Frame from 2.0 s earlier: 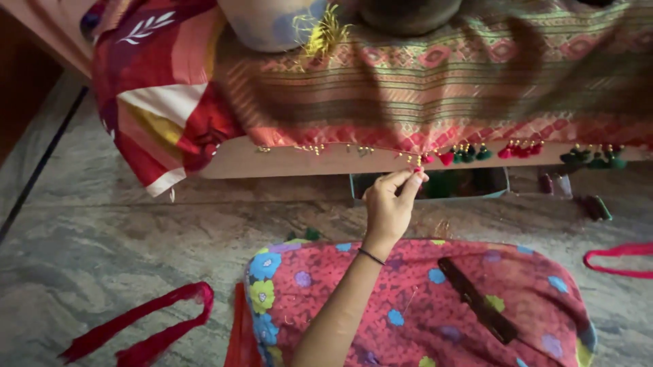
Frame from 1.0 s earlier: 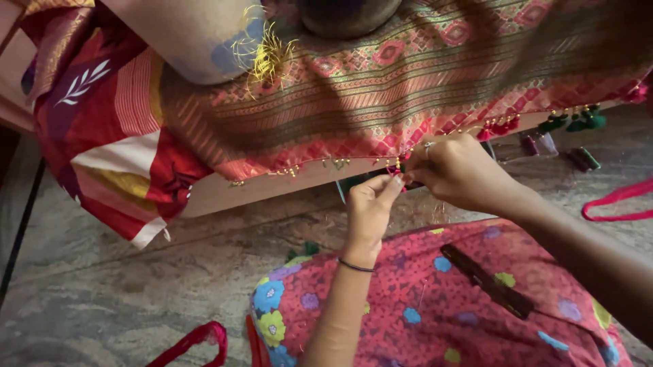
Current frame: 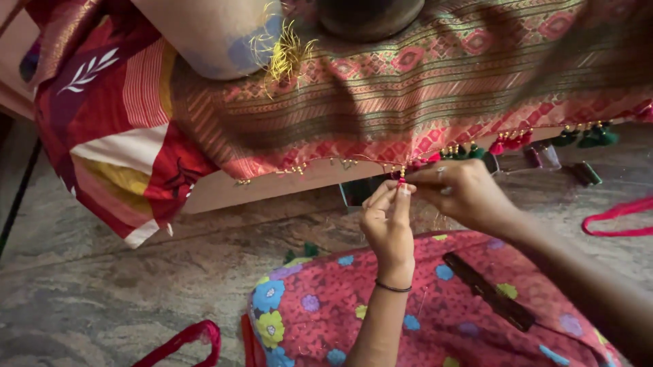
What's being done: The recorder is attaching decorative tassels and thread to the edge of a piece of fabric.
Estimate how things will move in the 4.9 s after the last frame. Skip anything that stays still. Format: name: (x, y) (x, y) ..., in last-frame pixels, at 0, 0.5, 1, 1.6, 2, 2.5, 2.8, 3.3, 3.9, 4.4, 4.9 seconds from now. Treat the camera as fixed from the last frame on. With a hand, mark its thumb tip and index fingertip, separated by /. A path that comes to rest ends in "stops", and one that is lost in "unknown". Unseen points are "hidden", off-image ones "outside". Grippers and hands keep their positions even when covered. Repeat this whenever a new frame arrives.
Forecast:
small pink tassel: (402, 182) (395, 181) (396, 184) (392, 185) (391, 189) (402, 184) (412, 176) (408, 175) (414, 173) (417, 177) (421, 174)
left hand: (405, 187)/(412, 191) (395, 189)/(404, 188) (400, 189)/(405, 188) (396, 189)/(407, 192) (396, 194)/(398, 191) (404, 186)/(410, 189) (412, 184)/(408, 184) (409, 179)/(412, 190) (415, 178)/(416, 187) (410, 182)/(414, 164) (422, 181)/(422, 177)
right hand: (420, 190)/(412, 180) (412, 194)/(404, 175) (396, 183)/(384, 173) (406, 193)/(399, 182) (383, 188)/(385, 177) (413, 196)/(407, 180) (437, 201)/(423, 185) (430, 178)/(429, 174) (422, 170)/(415, 172) (425, 175)/(419, 173) (434, 177)/(437, 171)

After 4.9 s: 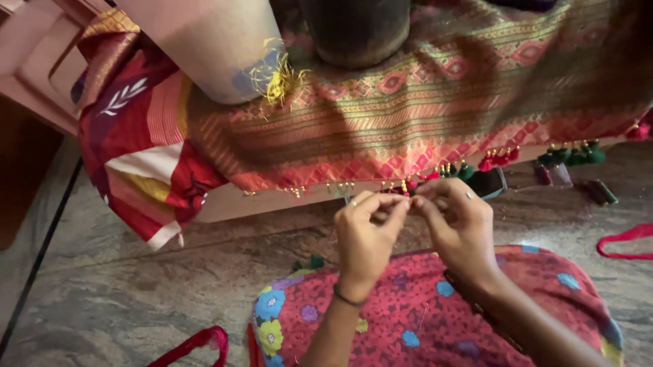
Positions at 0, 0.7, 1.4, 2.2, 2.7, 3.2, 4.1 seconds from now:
small pink tassel: (406, 196) (408, 199) (406, 198) (393, 197) (397, 192) (401, 190) (405, 196)
left hand: (407, 202)/(407, 199) (395, 191)/(392, 193) (387, 188)/(385, 195) (382, 195)/(378, 191) (388, 195)/(385, 194) (390, 190)/(390, 191) (399, 197)/(396, 198)
right hand: (419, 198)/(422, 193) (423, 204)/(424, 205) (422, 208)/(422, 206) (401, 196)/(401, 186) (404, 194)/(411, 188) (406, 204)/(405, 195) (415, 205)/(411, 197)

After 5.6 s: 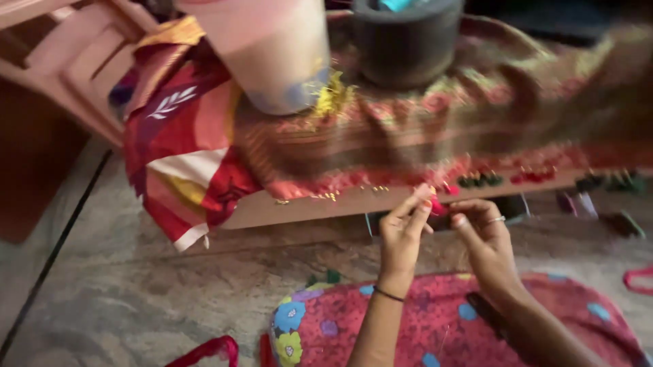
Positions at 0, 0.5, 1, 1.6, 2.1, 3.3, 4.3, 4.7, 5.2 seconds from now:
large black-handled scissors: hidden hidden outside (528, 316) (531, 308) (552, 208) (539, 204) (526, 205) outside
small pink tassel: (437, 207) (452, 223) (435, 216) (430, 216) (426, 189) (416, 190) (430, 204) (429, 209) (423, 215)
left hand: (422, 202)/(430, 192) (448, 212)/(442, 220) (419, 214)/(422, 215) (415, 220)/(417, 223) (417, 217)/(417, 219) (424, 222)/(429, 221) (415, 234)/(418, 230) (417, 242)/(420, 236) (400, 253)/(406, 245)
right hand: (458, 218)/(459, 210) outside outside (544, 356)/outside (538, 345)/(551, 359) (605, 213)/(593, 198) (577, 206)/(582, 194) (569, 206)/(566, 200) outside

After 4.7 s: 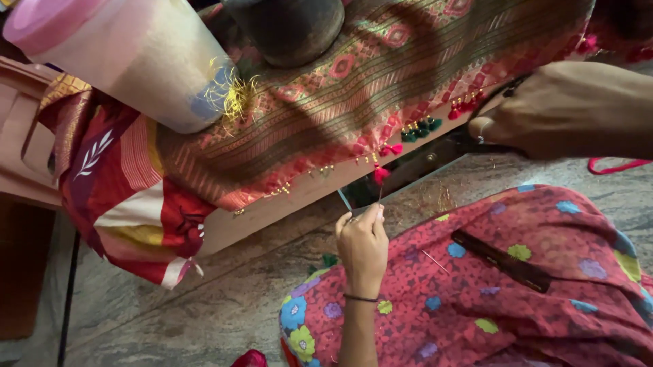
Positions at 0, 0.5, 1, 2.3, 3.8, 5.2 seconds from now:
large black-handled scissors: (454, 146) (527, 295) (498, 209) (516, 354) (516, 354) (512, 170)
dark brown comb: (501, 260) (501, 260) (501, 260) (483, 261) (420, 194) (508, 280)
small pink tassel: (381, 175) (376, 183) (376, 183) (366, 154) (376, 171) (375, 171)
left hand: (380, 212)/(382, 204) (367, 229)/(371, 219) (369, 229)/(373, 217) (361, 160)/(361, 149) (363, 160)/(376, 157) (378, 178)/(390, 174)
right hand: (504, 129)/(502, 123) (578, 315)/(549, 291) (527, 249)/(524, 216) (501, 286)/(486, 265) (426, 210)/(410, 204) (547, 221)/(534, 174)

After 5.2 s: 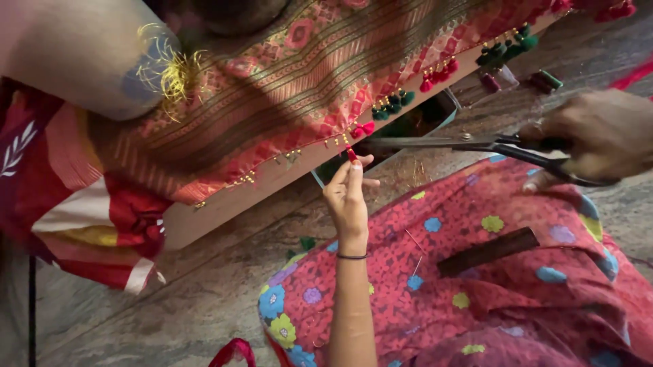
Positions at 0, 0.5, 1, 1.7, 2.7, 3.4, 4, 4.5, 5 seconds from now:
large black-handled scissors: (492, 145) (445, 134) (453, 134) (523, 256) (488, 310) stops
bright pink thread skein: (635, 74) (635, 74) (635, 74) (635, 74) outside (503, 150) (365, 217) (196, 350) (335, 221)
small pink tassel: (351, 155) (350, 155) (356, 148) (355, 130) stops
pink thread tuft: hidden hidden hidden (339, 169) (361, 166) stops
left hand: (355, 163)/(367, 158) (354, 166)/(366, 160) (358, 160)/(370, 163) (338, 174)/(336, 168) (340, 202)/(333, 195) (513, 165)/(510, 145) (366, 210)/(370, 211) (96, 336)/(104, 331) (311, 232)/(317, 229)
right hand: (529, 195)/(513, 148) (495, 167)/(489, 124) (496, 176)/(507, 131) (521, 283)/(537, 263) (563, 147)/(564, 145) (521, 137)/(517, 141) (408, 216)/(371, 168) (459, 200)/(459, 198) (359, 217)/(345, 223)

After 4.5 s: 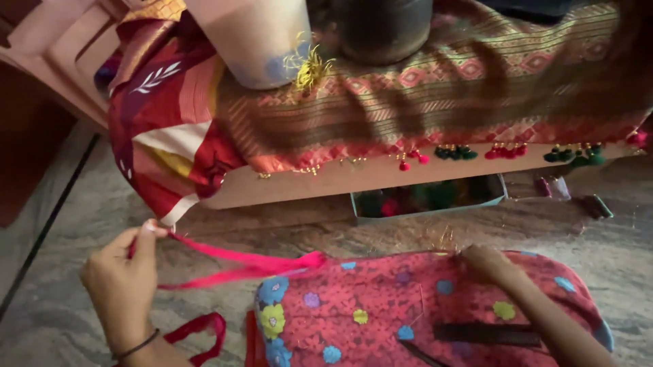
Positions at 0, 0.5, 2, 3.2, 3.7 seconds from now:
bright pink thread skein: (225, 260) (348, 233) (326, 254) (252, 298) (277, 295)
left hand: (153, 219)/(156, 221) (343, 216)/(346, 218) (288, 250)/(294, 264) (217, 321)/(226, 328) (272, 278)/(281, 282)
right hand: (465, 265)/(466, 264) (380, 227)/(366, 228) (470, 234)/(464, 237) unknown

